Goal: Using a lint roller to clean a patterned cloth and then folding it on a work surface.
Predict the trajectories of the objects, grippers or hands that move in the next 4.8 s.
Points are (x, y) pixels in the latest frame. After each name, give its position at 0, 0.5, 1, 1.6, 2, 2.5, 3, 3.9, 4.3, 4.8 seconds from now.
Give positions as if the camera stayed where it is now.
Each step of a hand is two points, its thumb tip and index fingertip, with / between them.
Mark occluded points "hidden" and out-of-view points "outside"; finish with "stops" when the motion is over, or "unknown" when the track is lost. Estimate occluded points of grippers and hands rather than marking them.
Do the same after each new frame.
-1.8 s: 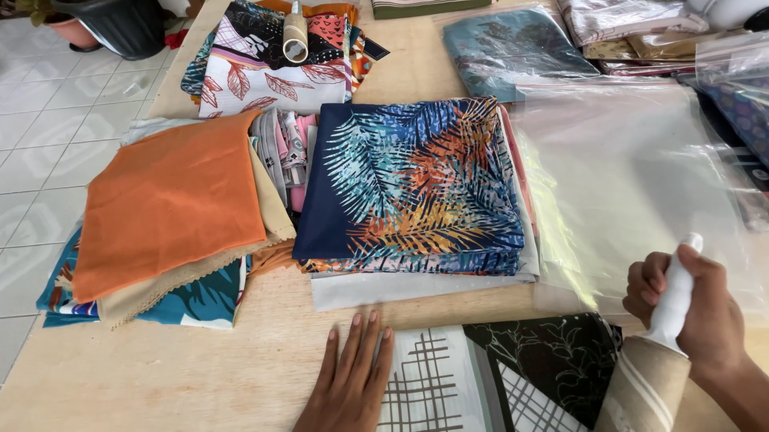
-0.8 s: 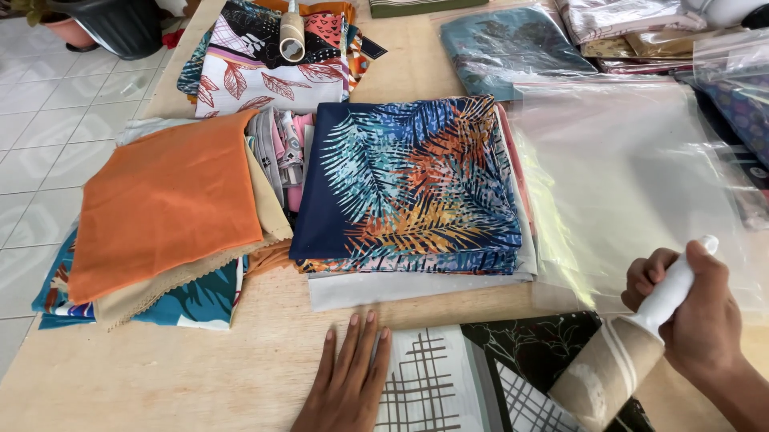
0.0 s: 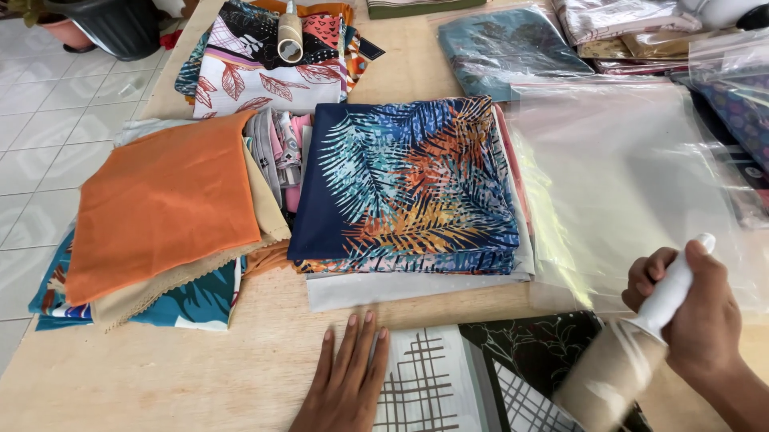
lint roller with white handle: (630, 348) (623, 342) (629, 343) (623, 344) (635, 350) (613, 341) (628, 348) (621, 343) (621, 344) (633, 352)

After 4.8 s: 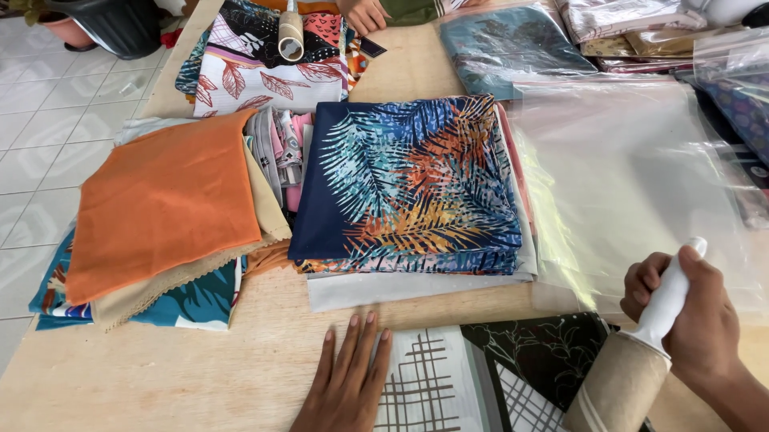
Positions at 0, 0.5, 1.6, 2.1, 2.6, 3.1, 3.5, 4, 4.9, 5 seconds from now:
lint roller with white handle: (637, 354) (611, 336) (638, 355) (616, 332) (607, 332) stops
right hand: (680, 251)/(656, 289) (679, 246)/(643, 276) (680, 249)/(654, 284) (690, 245)/(655, 275) (664, 242)/(631, 271) stops

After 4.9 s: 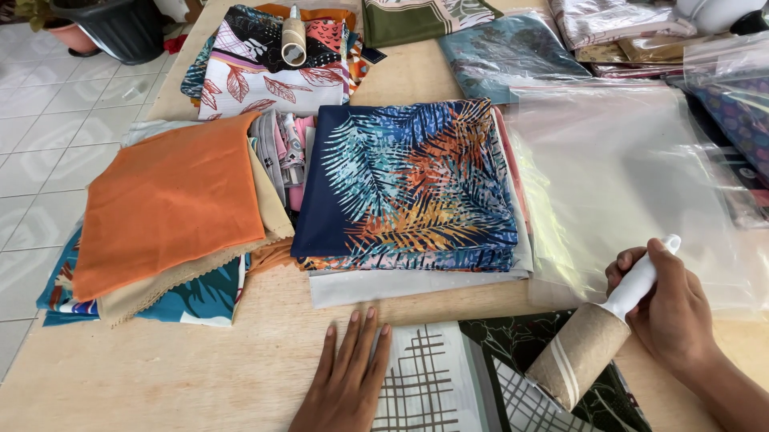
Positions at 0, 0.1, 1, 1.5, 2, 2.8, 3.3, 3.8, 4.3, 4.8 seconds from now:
lint roller with white handle: (600, 328) (599, 329) (601, 329) (601, 328) (601, 329) (621, 332) (499, 333) (489, 358) (445, 420) outside
left hand: (372, 376)/(388, 329) (373, 376)/(388, 329) (369, 375)/(388, 329) (369, 375)/(388, 329) (371, 376)/(387, 329) (414, 427)/(382, 325) (353, 353)/(368, 335) (366, 365)/(371, 335) (359, 353)/(369, 332) (359, 352)/(370, 330)
right hand: (654, 239)/(623, 267) (654, 240)/(623, 267) (655, 241)/(622, 268) (655, 240)/(621, 268) (655, 241)/(622, 268) (699, 250)/(663, 275) (591, 331)/(553, 319) (532, 377)/(521, 343) outside/(492, 397) outside/(491, 426)

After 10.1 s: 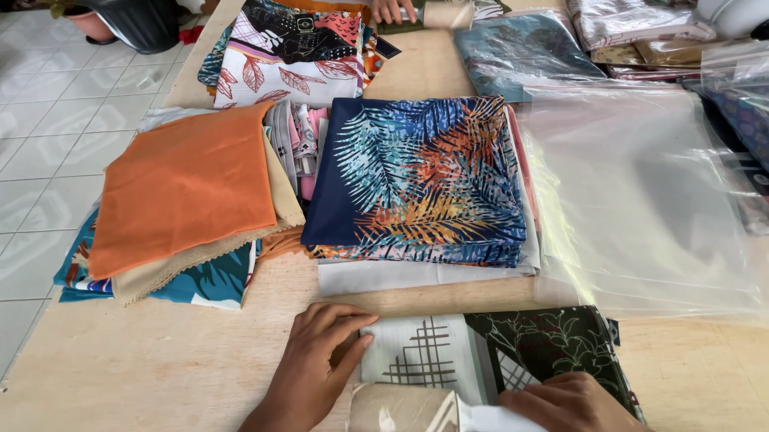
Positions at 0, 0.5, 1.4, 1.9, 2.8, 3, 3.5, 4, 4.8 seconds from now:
lint roller with white handle: (439, 414) (429, 425) (437, 411) (442, 403) (437, 404) (436, 405) (439, 411) (442, 417) (445, 394)
right hand: outside/(502, 403) outside/(503, 419) outside/(509, 426) outside/(508, 411) outside/(507, 417) (508, 427)/(506, 410) (510, 427)/(520, 421) (495, 430)/(507, 415) outside/(495, 390)

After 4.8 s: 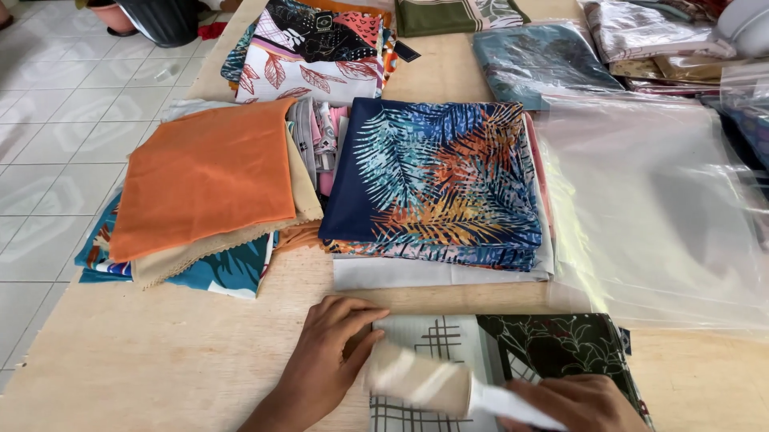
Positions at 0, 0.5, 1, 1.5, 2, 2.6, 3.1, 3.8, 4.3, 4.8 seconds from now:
lint roller with white handle: (457, 391) (439, 427) (455, 400) (426, 425) (450, 424) (453, 424) (455, 423) (457, 423) (458, 406) (452, 423)
right hand: (510, 431)/(507, 390) outside/(500, 405) outside/(507, 395) outside/(514, 426) outside/(524, 419) outside/(525, 430) outside/(530, 422) outside/(531, 423) outside/(538, 421) outside/(535, 427)

